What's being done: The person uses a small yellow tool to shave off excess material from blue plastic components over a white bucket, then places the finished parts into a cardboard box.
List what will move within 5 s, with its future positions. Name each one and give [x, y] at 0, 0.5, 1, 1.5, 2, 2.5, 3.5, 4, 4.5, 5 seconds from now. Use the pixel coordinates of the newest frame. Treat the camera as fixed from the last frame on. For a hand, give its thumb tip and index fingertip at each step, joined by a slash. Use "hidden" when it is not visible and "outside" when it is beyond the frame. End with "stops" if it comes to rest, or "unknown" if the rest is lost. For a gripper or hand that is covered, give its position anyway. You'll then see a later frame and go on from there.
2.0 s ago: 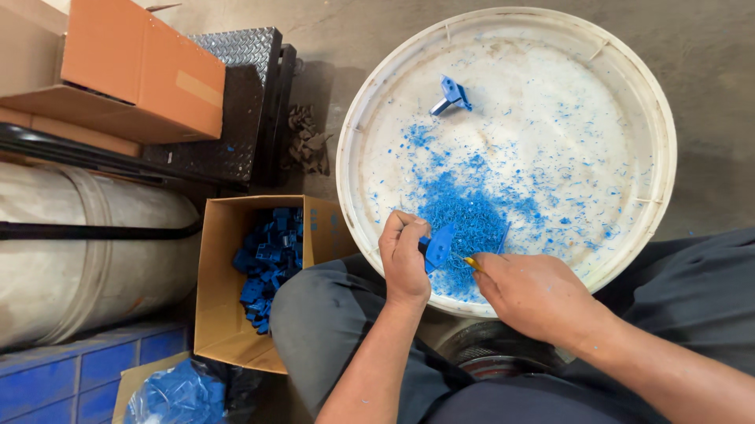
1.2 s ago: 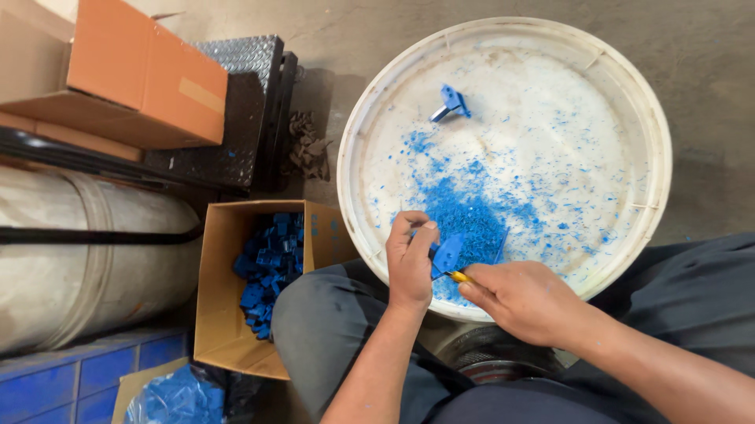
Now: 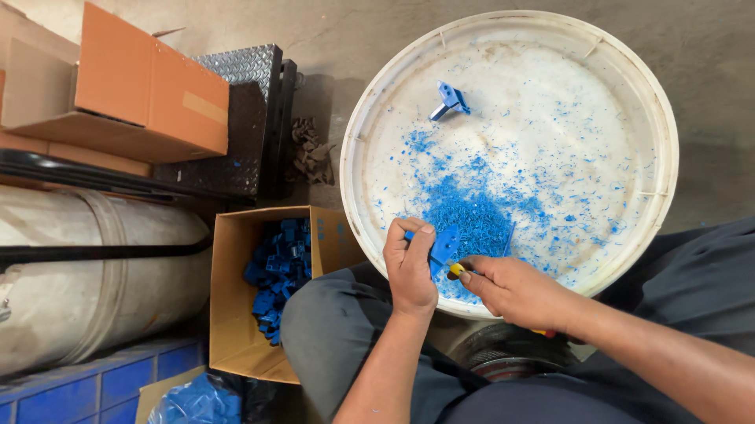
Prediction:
yellow utility knife: [459, 272] [472, 248] [468, 250] [464, 255] [467, 253] [462, 266] [504, 253] [469, 253] [456, 275] [450, 277]
blue plastic component: [442, 247] [447, 243] [447, 244] [446, 243] [441, 242] [444, 244] [454, 242] [424, 254] [428, 270] [424, 272]
left hand: [427, 229]/[425, 238] [429, 227]/[429, 235] [428, 226]/[427, 237] [427, 225]/[425, 238] [423, 225]/[421, 236] [426, 227]/[425, 236] [487, 258]/[460, 224] [458, 275]/[433, 233] [447, 298]/[438, 252] [441, 298]/[437, 259]
right hand: [460, 278]/[460, 282] [479, 262]/[473, 245] [477, 265]/[469, 248] [471, 273]/[464, 252] [474, 274]/[475, 258] [468, 281]/[463, 267] [481, 237]/[487, 262] [474, 267]/[466, 243] [461, 285]/[463, 266] [457, 287]/[461, 270]

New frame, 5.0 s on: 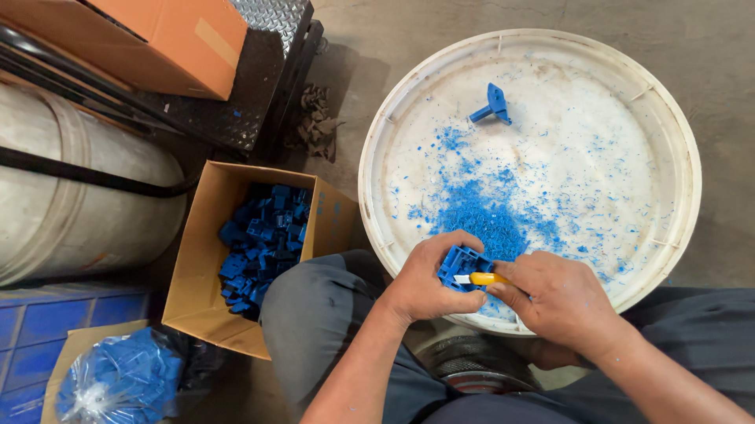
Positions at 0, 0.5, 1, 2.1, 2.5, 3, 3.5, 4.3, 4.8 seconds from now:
yellow utility knife: [486, 279] [486, 271] [489, 264] [500, 267] [497, 268] [495, 266] [495, 266] [495, 255] [495, 259]
blue plastic component: [464, 269] [465, 262] [467, 257] [468, 258] [465, 258] [465, 259] [465, 257] [468, 251] [470, 259]
left hand: [479, 299]/[480, 258] [499, 288]/[484, 250] [506, 280]/[483, 247] [501, 287]/[485, 243] [499, 289]/[484, 244] [499, 289]/[481, 244] [497, 287]/[483, 242] [497, 268]/[477, 231] [485, 270]/[477, 239]
right hand: [494, 291]/[498, 274] [504, 283]/[500, 267] [508, 277]/[496, 255] [506, 275]/[498, 262] [504, 278]/[498, 265] [498, 274]/[497, 264] [498, 273]/[496, 264] [504, 262]/[504, 267] [504, 262]/[508, 267]

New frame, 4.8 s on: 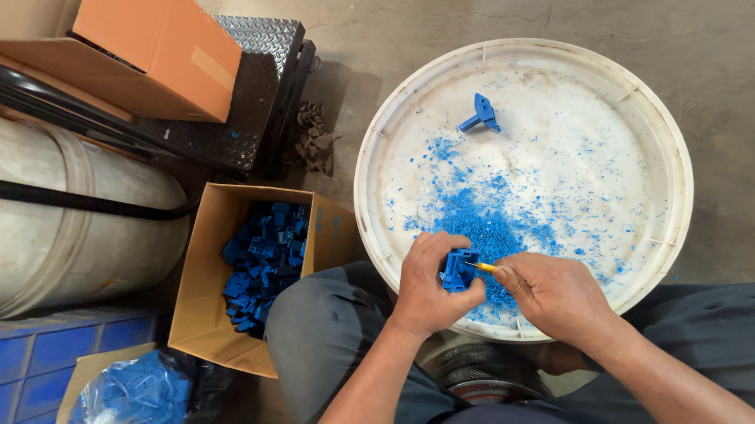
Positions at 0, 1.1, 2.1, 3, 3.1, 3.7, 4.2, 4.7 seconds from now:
left hand: [476, 280]/[466, 250] [498, 274]/[468, 247] [496, 285]/[469, 253] [499, 283]/[468, 247] [499, 282]/[466, 245] [493, 281]/[466, 244] [490, 281]/[465, 247] [490, 290]/[470, 252]
right hand: [495, 271]/[500, 275] [506, 275]/[487, 244] [492, 279]/[488, 279] [496, 272]/[491, 266] [493, 271]/[491, 269] [496, 273]/[490, 256] [495, 275]/[485, 253] [493, 278]/[496, 282]

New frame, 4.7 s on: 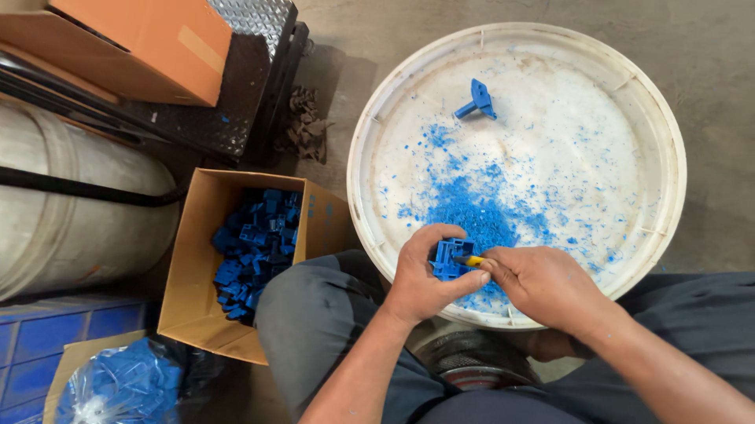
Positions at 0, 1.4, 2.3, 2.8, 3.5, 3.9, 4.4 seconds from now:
yellow utility knife: [477, 260] [486, 273] [478, 267] [480, 267] [480, 277] [482, 276] [482, 270]
left hand: [483, 277]/[464, 240] [476, 292]/[472, 251] [486, 283]/[469, 245] [484, 289]/[473, 246] [484, 297]/[473, 252] [488, 300]/[475, 253] [493, 291]/[476, 246]
right hand: [487, 266]/[490, 270] [490, 284]/[490, 265] [493, 277]/[485, 260] [489, 273]/[483, 267] [492, 285]/[486, 274] [493, 283]/[489, 270] [492, 275]/[493, 278]

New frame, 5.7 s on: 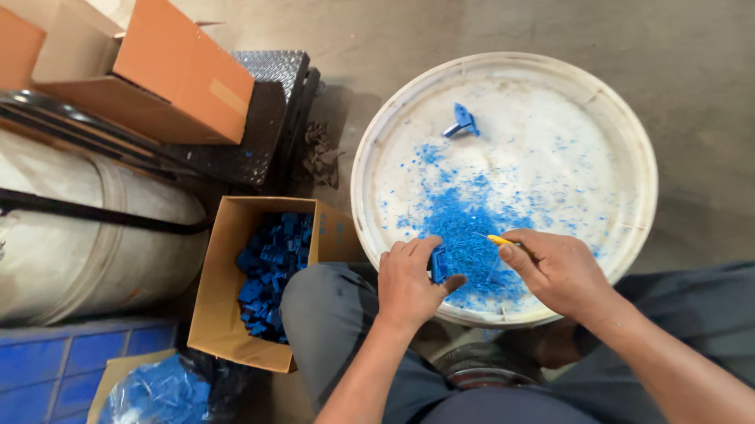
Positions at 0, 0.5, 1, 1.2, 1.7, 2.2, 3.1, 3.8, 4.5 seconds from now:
yellow utility knife: [500, 241] [552, 283] [519, 265] [525, 246] [506, 241] [495, 248] [490, 255] [469, 264] [476, 277]
blue plastic component: [439, 264] [469, 292] [484, 263] [485, 260] [454, 255] [437, 257] [420, 249] [441, 284] [443, 289]
left hand: [465, 281]/[439, 241] [515, 318]/[466, 261] [488, 286]/[473, 242] [490, 279]/[472, 252] [472, 264]/[442, 215] [437, 267]/[426, 236] [433, 264]/[421, 233] [439, 249]/[446, 250] [444, 254]/[449, 256]
right hand: [500, 250]/[499, 240] [537, 297]/[525, 289] [491, 281]/[497, 246] [505, 258]/[495, 245] [492, 249]/[483, 245] [497, 254]/[491, 242] [490, 259]/[480, 249] [441, 283]/[464, 272] [451, 287]/[479, 286]

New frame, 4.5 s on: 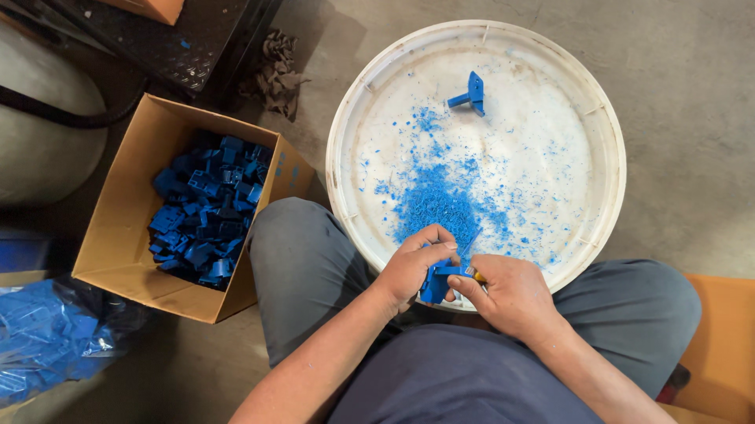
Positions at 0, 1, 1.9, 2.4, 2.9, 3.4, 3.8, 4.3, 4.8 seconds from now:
yellow utility knife: [478, 276] [478, 260] [474, 271] [479, 268] [467, 273] [497, 102] [475, 118] [479, 236] [524, 261]
blue plastic component: [440, 280] [432, 263] [435, 267] [364, 237] hidden hidden hidden hidden hidden
blue plastic component: [472, 94] [472, 94] [472, 94] [472, 94] [472, 94] [472, 94] [468, 102] [436, 206] [462, 261]
left hand: [450, 245]/[453, 247] [422, 227]/[425, 235] [430, 232]/[430, 240] [359, 215]/[349, 217] [235, 198]/[233, 193] [400, 171]/[391, 161] [413, 181]/[392, 160] [434, 204]/[433, 179] [474, 257]/[479, 235]
right hand: [451, 281]/[476, 283] [444, 283]/[469, 262] [438, 285]/[463, 269] [452, 274]/[468, 274] [444, 281]/[457, 280] [468, 96]/[483, 87] [436, 94]/[450, 109] [455, 241]/[454, 221] [500, 262]/[500, 261]

